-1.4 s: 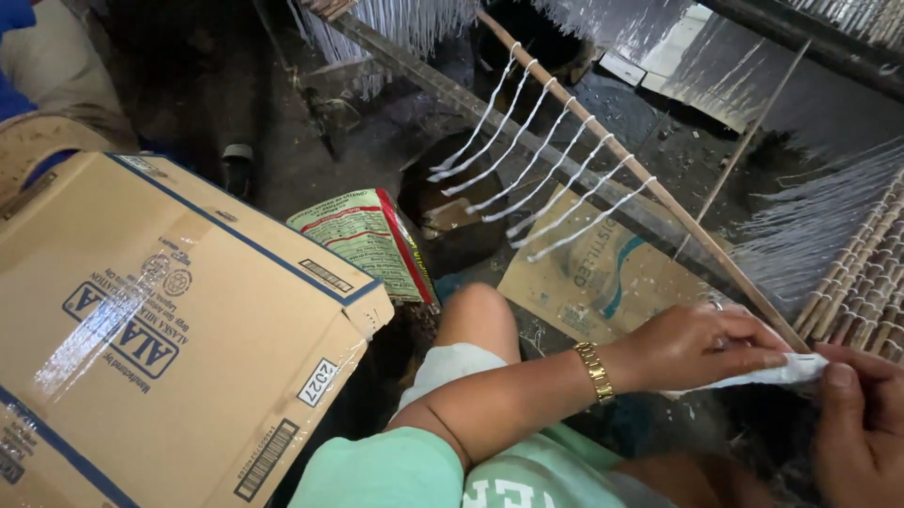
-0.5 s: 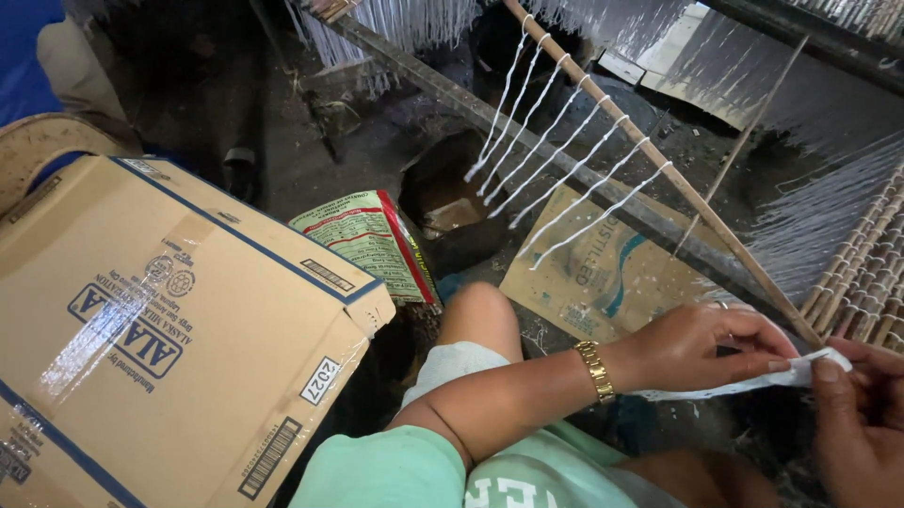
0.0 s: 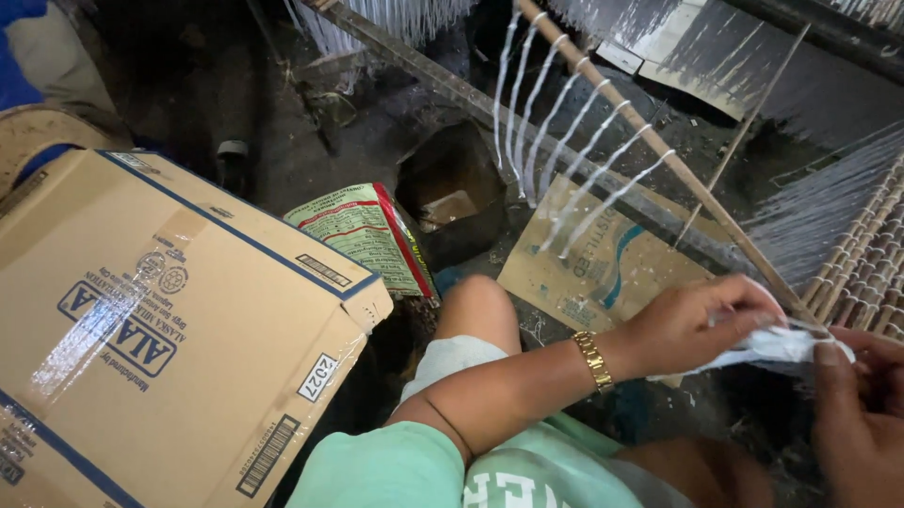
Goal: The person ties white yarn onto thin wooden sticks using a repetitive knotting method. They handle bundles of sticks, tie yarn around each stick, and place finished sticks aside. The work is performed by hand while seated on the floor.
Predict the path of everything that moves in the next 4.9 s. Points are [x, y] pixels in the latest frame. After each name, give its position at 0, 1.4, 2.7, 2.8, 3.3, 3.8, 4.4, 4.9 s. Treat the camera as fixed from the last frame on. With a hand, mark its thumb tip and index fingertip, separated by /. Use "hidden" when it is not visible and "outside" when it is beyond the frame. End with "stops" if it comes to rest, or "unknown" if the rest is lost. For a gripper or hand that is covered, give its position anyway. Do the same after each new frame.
wooden stick with tied yarn strands: [657, 144] [563, 120] [565, 125] [565, 113] [590, 129] [738, 130] [606, 136] [603, 125]
small bundle of white yarn: [756, 349] [738, 326] [781, 356] [781, 353] [780, 351] [876, 391] [832, 368] [795, 375]
left hand: [764, 319]/[777, 320] [723, 275]/[732, 292] [699, 261]/[698, 296] [689, 254]/[689, 287] [649, 215]/[663, 214] [569, 280]/[578, 298] [757, 275]/[778, 264] [803, 369]/[807, 347]
right hand: [829, 350]/[837, 335] [807, 323]/[801, 315] [818, 316]/[797, 311] [822, 318]/[802, 310] [843, 343]/[851, 342] outside [866, 349]/[860, 350] [853, 352]/[851, 336]

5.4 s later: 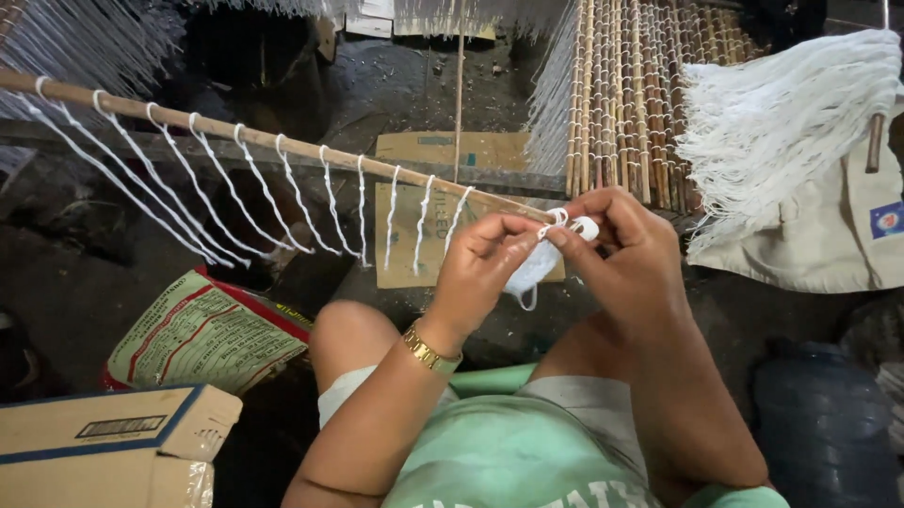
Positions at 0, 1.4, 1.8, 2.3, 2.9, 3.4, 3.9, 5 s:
wooden stick with tied yarn strands: [275, 143] [281, 136] [255, 156] [243, 162] [239, 152] [249, 145] [230, 117] [473, 68]
small bundle of white yarn: [537, 264] [536, 255] [644, 194] [643, 180] stops
left hand: [539, 233]/[542, 226] [524, 215]/[532, 207] [397, 187]/[404, 174] [435, 205]/[447, 193] [507, 239]/[507, 230] [485, 225]/[474, 225] [439, 206]/[469, 214] [141, 41]/[165, 4]
right hand: [555, 228]/[569, 219] [569, 223]/[547, 213] [769, 130]/[747, 111] [573, 198]/[545, 191] [521, 220]/[520, 198] [542, 209]/[513, 191] [541, 215]/[507, 187] unknown

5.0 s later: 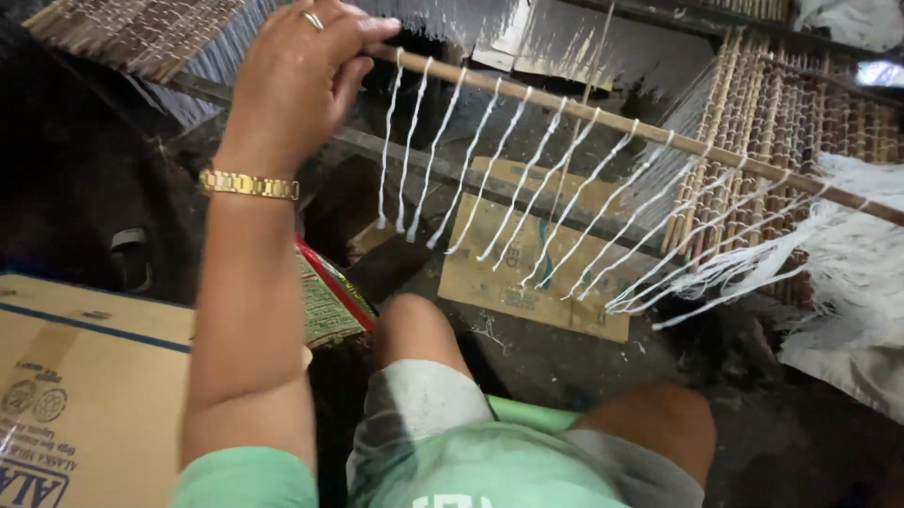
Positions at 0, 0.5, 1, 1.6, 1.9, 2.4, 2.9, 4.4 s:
wooden stick with tied yarn strands: [621, 124] hidden hidden [276, 24] [239, 37] [220, 44] hidden hidden
small bundle of white yarn: [756, 261] [756, 261] [756, 261] [756, 261] [756, 261] [756, 261] [756, 261] [723, 329]
thin bare wooden stick: [579, 134] [579, 134] [579, 134] [579, 134] [579, 134] [579, 134] [579, 134] outside

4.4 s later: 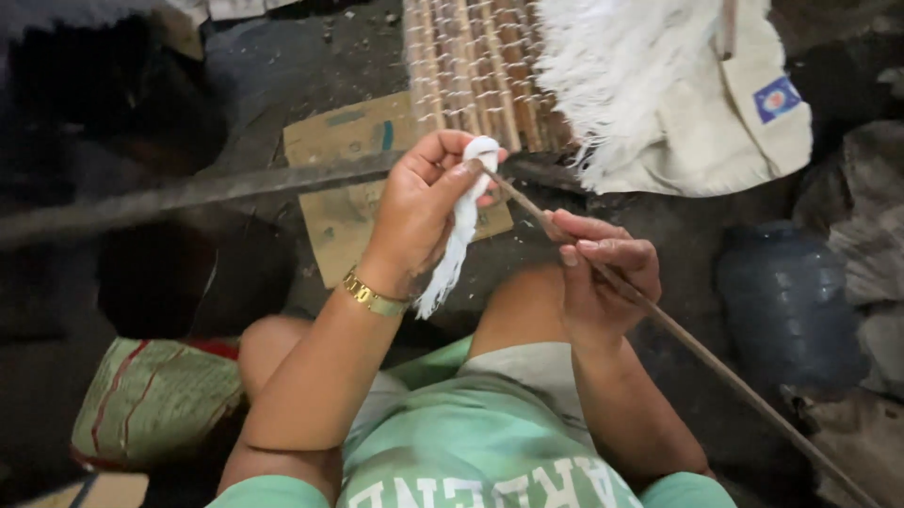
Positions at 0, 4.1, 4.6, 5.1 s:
small bundle of white yarn: [460, 226] [567, 119] stops
thin bare wooden stick: [678, 336] [534, 37] stops
right hand: [563, 246]/[579, 254] [444, 308]/[454, 311] [461, 327]/[454, 323] [452, 334]/[440, 329]

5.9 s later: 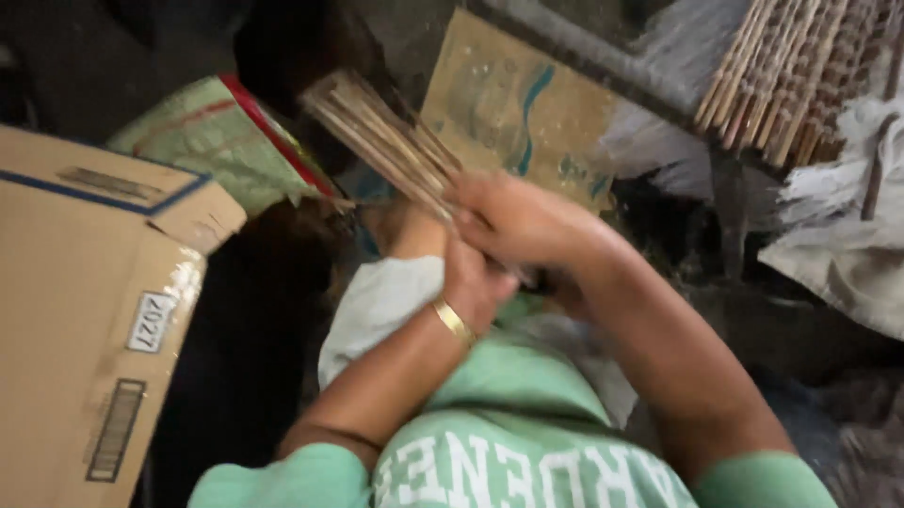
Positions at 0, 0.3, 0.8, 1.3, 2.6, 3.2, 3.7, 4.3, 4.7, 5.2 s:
bundle of bare wooden sticks: [403, 158] [343, 138] [443, 87] [565, 27] outside outside outside outside outside outside
left hand: [466, 217]/[454, 210] [504, 226]/[484, 201] [531, 258]/[520, 209] [566, 233]/[569, 148] [532, 215]/[566, 138] [516, 192]/[536, 92] [627, 193]/[605, 137] [590, 188]/[576, 127] [650, 22]/outside outside
right hand: [455, 224]/[433, 202] [496, 259]/[472, 210] [545, 298]/[542, 259] [524, 296]/[526, 287] [581, 245]/[559, 200] [637, 270]/[651, 239] [628, 164]/[568, 160] [579, 52]/outside outside outside

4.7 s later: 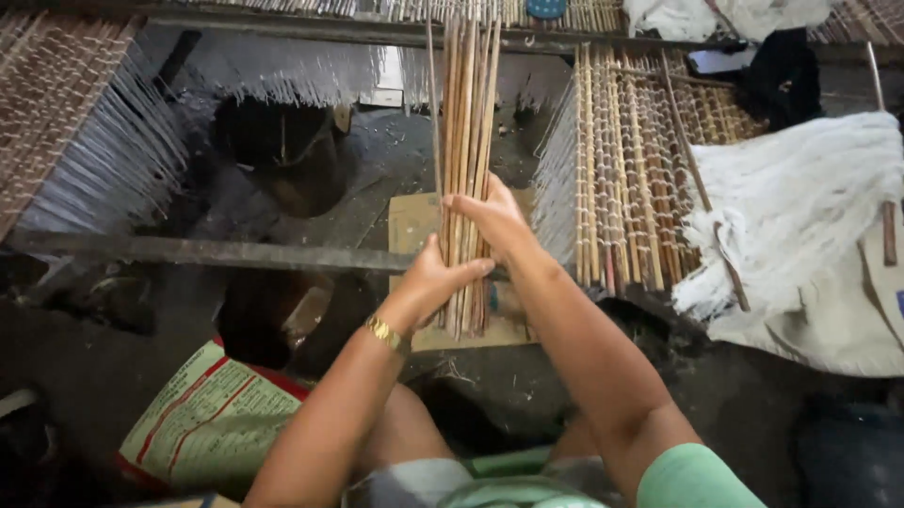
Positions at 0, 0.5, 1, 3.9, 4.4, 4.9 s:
bundle of bare wooden sticks: [466, 167] [453, 131] [451, 142] [456, 182] stops
left hand: [494, 264]/[435, 238] [492, 223]/[435, 205] [465, 226]/[425, 191] unknown
right hand: [454, 208]/[481, 178] [451, 178]/[475, 148] [464, 175]/[477, 155] unknown

